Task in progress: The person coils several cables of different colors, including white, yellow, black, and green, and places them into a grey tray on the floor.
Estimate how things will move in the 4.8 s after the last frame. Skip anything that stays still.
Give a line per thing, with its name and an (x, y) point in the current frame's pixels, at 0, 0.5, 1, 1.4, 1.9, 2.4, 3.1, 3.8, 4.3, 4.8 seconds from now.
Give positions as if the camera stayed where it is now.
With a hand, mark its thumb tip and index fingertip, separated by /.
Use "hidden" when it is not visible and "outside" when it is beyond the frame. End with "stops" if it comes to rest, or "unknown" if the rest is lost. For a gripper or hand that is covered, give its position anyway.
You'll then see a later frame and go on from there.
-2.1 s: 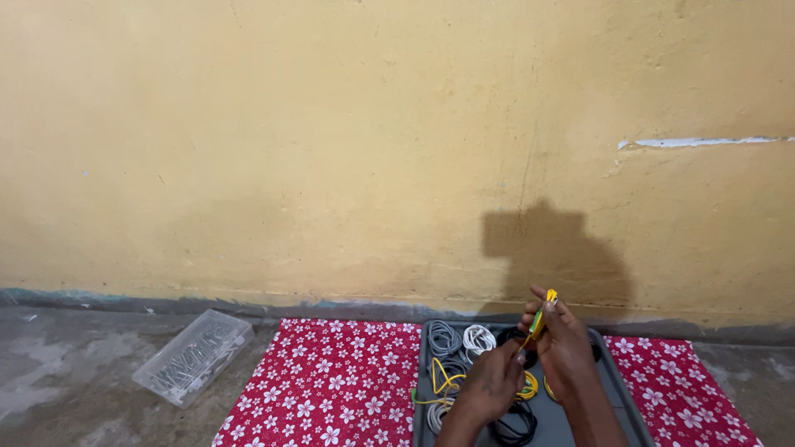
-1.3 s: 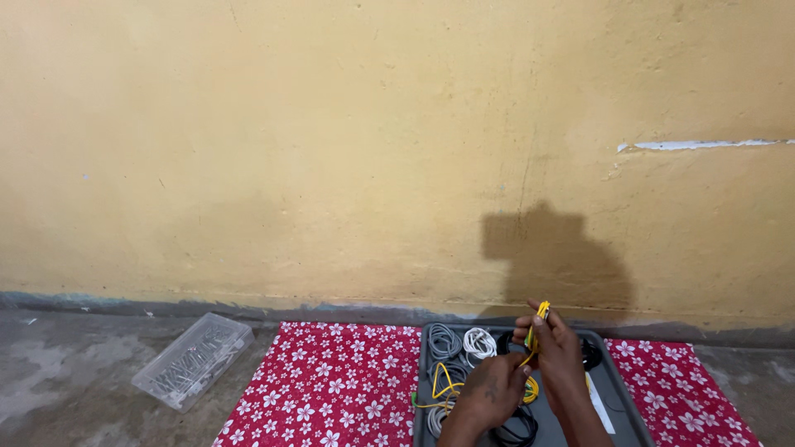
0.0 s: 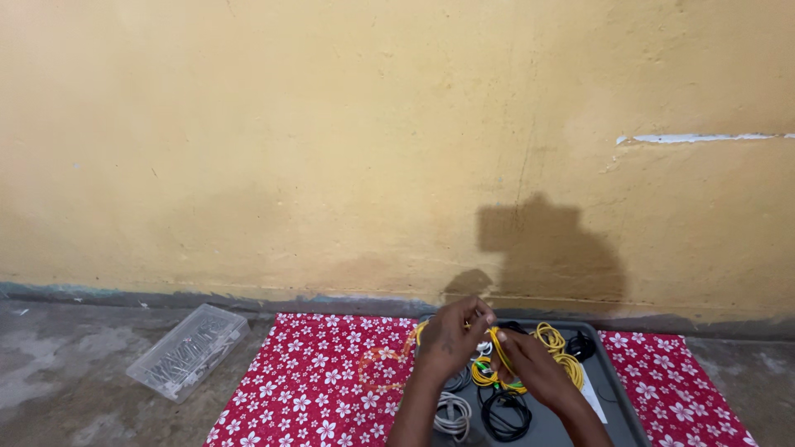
yellow cable with green connectors: (498, 346) (503, 330) (517, 328) (525, 331) (503, 339) (470, 353) (471, 359) (500, 327) (460, 335) (414, 361)
left hand: (492, 317)/(486, 318) (486, 307)/(492, 323) (488, 338)/(497, 335) (483, 324)/(494, 346) (481, 297)/(502, 319) (439, 288)/(462, 304) (382, 302)/(397, 310) (483, 317)/(492, 340) (404, 303)/(407, 306) (514, 339)/(506, 343)
right hand: (499, 333)/(493, 358) (521, 324)/(489, 328) (536, 313)/(504, 305) (537, 324)/(519, 319) (521, 318)/(515, 313) (495, 366)/(488, 339) (557, 357)/(561, 368) (528, 341)/(537, 346) (542, 355)/(537, 367) (518, 343)/(516, 349)

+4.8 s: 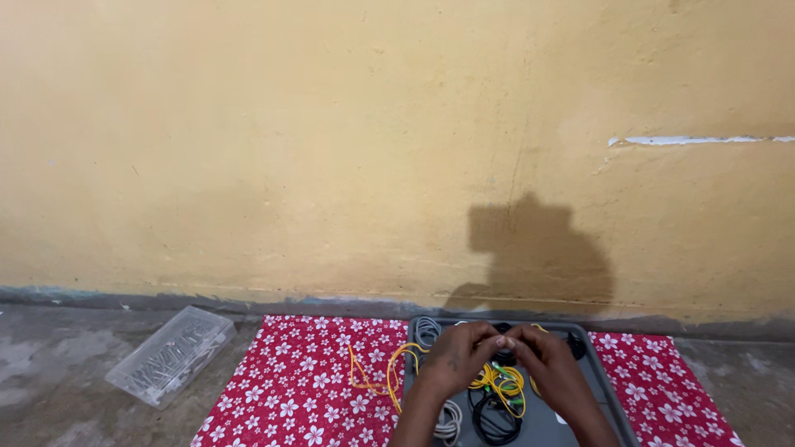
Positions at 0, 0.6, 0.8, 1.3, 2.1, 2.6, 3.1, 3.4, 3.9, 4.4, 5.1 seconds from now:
yellow cable with green connectors: (404, 360) (480, 320) (506, 307) (550, 297) (489, 334) (482, 334) (506, 293) (530, 292) (494, 313) (478, 314) (514, 300)
left hand: (504, 338)/(496, 342) (477, 309)/(472, 319) (490, 308)/(488, 326) (527, 350)/(518, 365) (501, 325)/(479, 331) (482, 316)/(463, 329) (489, 303)/(488, 318) (504, 325)/(502, 335) (477, 307)/(478, 317) (466, 297)/(466, 311) (495, 310)/(495, 320)
right hand: (508, 342)/(506, 347) (509, 332)/(492, 351) (527, 312)/(505, 314) (546, 299)/(551, 273) (497, 335)/(483, 338) (497, 338)/(481, 354) (521, 301)/(498, 277) (538, 282)/(535, 258) (505, 314)/(500, 298) (496, 330)/(472, 328) (532, 301)/(507, 284)

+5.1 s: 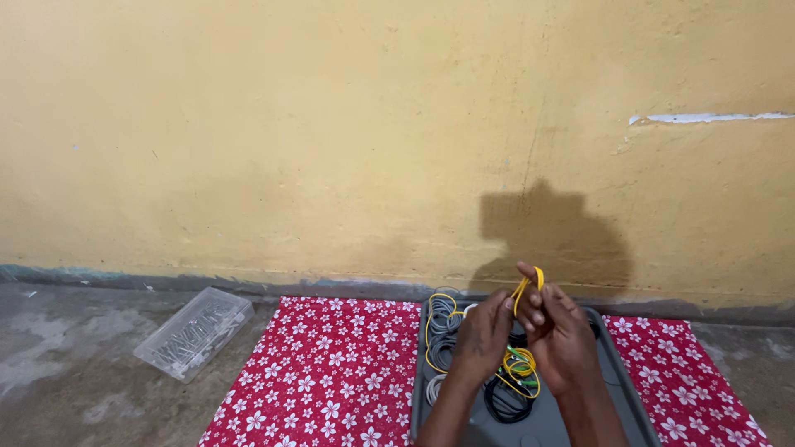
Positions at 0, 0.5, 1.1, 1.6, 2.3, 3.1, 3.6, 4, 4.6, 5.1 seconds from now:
yellow cable with green connectors: (528, 287) (558, 292) (510, 316) (500, 309) (567, 276) (517, 284) (543, 264) (549, 256) (495, 297) (550, 265)
left hand: (509, 296)/(509, 306) (537, 333)/(534, 341) (507, 299)/(496, 314) (496, 287)/(485, 302) (529, 321)/(535, 337) (486, 268)/(490, 289) (511, 310)/(516, 327) (510, 305)/(518, 318) (462, 281)/(466, 296) (516, 352)/(522, 370)
right hand: (547, 287)/(521, 271) (570, 278)/(562, 257) (513, 310)/(502, 319) (509, 310)/(490, 320) (579, 266)/(567, 247) (531, 285)/(510, 304) (553, 265)/(547, 264) (565, 259)/(532, 249) (502, 307)/(489, 321) (558, 263)/(553, 267)

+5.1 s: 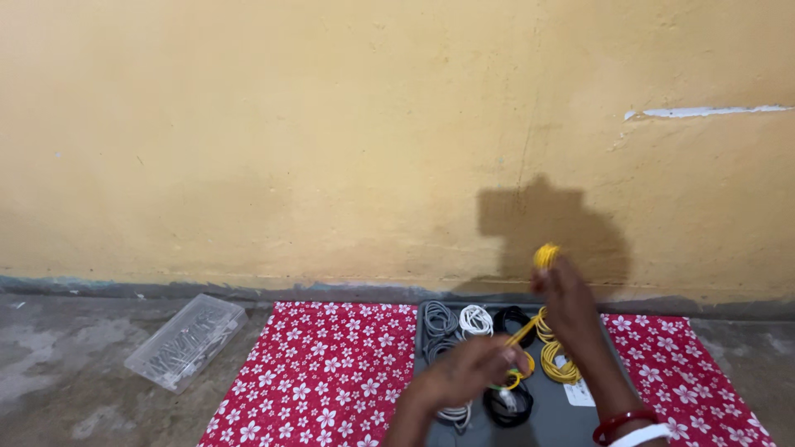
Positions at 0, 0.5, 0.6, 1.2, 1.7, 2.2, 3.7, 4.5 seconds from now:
yellow cable with green connectors: (545, 263) (508, 281) (533, 264) (497, 323) (498, 314) (513, 316) (501, 338) (486, 355)
left hand: (512, 352)/(519, 370) (488, 310)/(491, 316) (500, 323)/(502, 330) (494, 297)/(483, 300) (496, 307)/(502, 305) (513, 320)/(512, 309) (494, 322)/(497, 313) (486, 353)/(476, 344)
right hand: (553, 261)/(548, 265) (524, 276)/(493, 287) (545, 264)/(514, 253) (508, 296)/(492, 320) (506, 315)/(487, 304) (524, 315)/(509, 303) (510, 325)/(499, 324) (495, 356)/(492, 347)

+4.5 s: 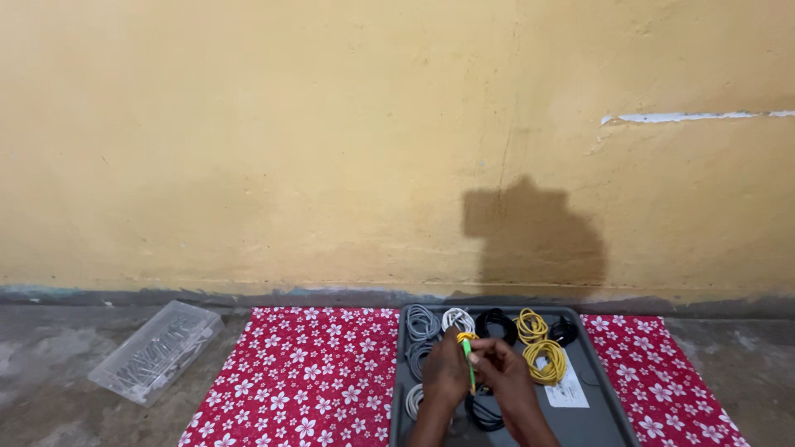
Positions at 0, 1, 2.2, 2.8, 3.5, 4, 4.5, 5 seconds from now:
yellow cable with green connectors: (467, 353) (509, 376) (528, 393) (519, 389) (518, 392) (519, 393) (516, 390) (512, 391)
left hand: (467, 351)/(457, 342) (503, 370)/(502, 365) (531, 404)/(518, 374) (528, 399)/(514, 377) (520, 388)/(511, 364) (518, 387)/(513, 368) (512, 384)/(512, 371) (500, 387)/(503, 372)
right hand: (476, 353)/(473, 345) (518, 380)/(521, 366) (533, 401)/(541, 396) (526, 396)/(528, 377) (529, 399)/(519, 378) (529, 401)/(516, 384) (521, 397)/(510, 379) (522, 398)/(514, 377)

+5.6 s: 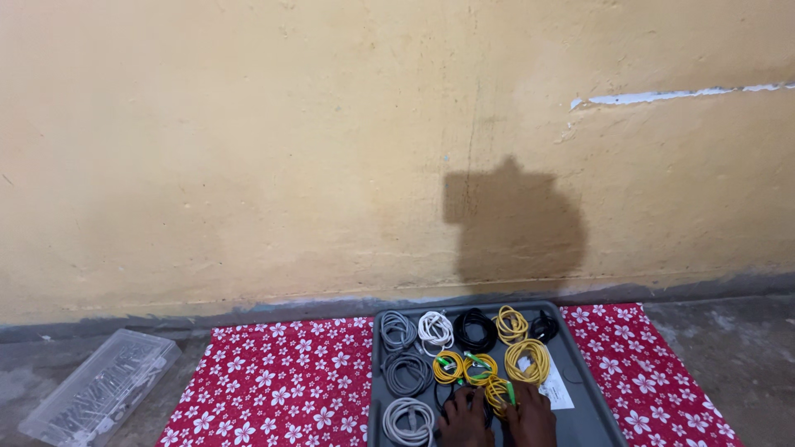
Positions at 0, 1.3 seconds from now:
left hand: (491, 436)/(480, 386) (502, 417)/(496, 402)

